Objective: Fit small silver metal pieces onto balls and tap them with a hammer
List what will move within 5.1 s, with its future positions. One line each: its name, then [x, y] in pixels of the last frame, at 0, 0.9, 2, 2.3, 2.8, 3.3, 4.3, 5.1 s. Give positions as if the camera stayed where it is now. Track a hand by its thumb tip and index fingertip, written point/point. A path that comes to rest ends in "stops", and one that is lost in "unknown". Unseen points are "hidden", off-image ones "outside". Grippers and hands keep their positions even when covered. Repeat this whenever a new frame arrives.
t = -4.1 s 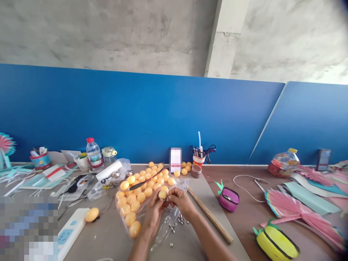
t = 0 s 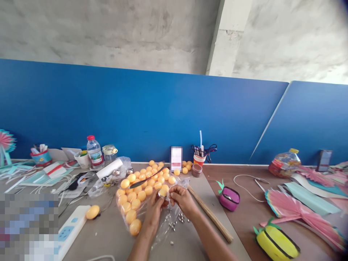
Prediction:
right hand: [169, 194]/[170, 194] [166, 197]/[168, 199] [166, 197]/[168, 199] [168, 193]/[171, 195] [189, 184]/[189, 186] [179, 200]/[174, 199] [174, 190]/[173, 188] [167, 197]/[169, 199]

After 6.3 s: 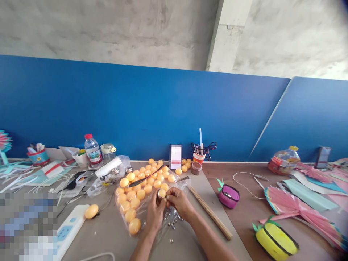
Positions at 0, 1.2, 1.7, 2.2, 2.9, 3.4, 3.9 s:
right hand: [165, 197]/[168, 196] [183, 195]/[181, 196] unknown

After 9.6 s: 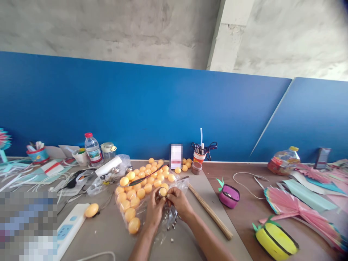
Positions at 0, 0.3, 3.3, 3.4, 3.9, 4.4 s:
orange ball with silver metal fittings: [163, 192] [163, 193] [152, 189] [152, 189] [154, 190] [160, 192]
left hand: [165, 196]/[161, 188] [165, 197]/[161, 188] [154, 189]/[151, 185] unknown
right hand: [166, 195]/[169, 195] [166, 195]/[169, 196] [160, 206]/[153, 201] [162, 203]/[155, 197] [177, 198]/[172, 192] [185, 205]/[180, 205]

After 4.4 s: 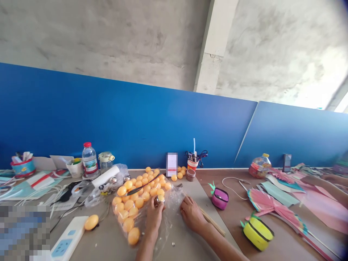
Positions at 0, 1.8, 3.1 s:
orange ball with silver metal fittings: [160, 199] [147, 193] [147, 193]
left hand: [164, 201]/[160, 196] [149, 193]/[146, 192] [149, 194]/[147, 191]
right hand: [184, 210]/[179, 211] [155, 250]/[155, 248] unknown

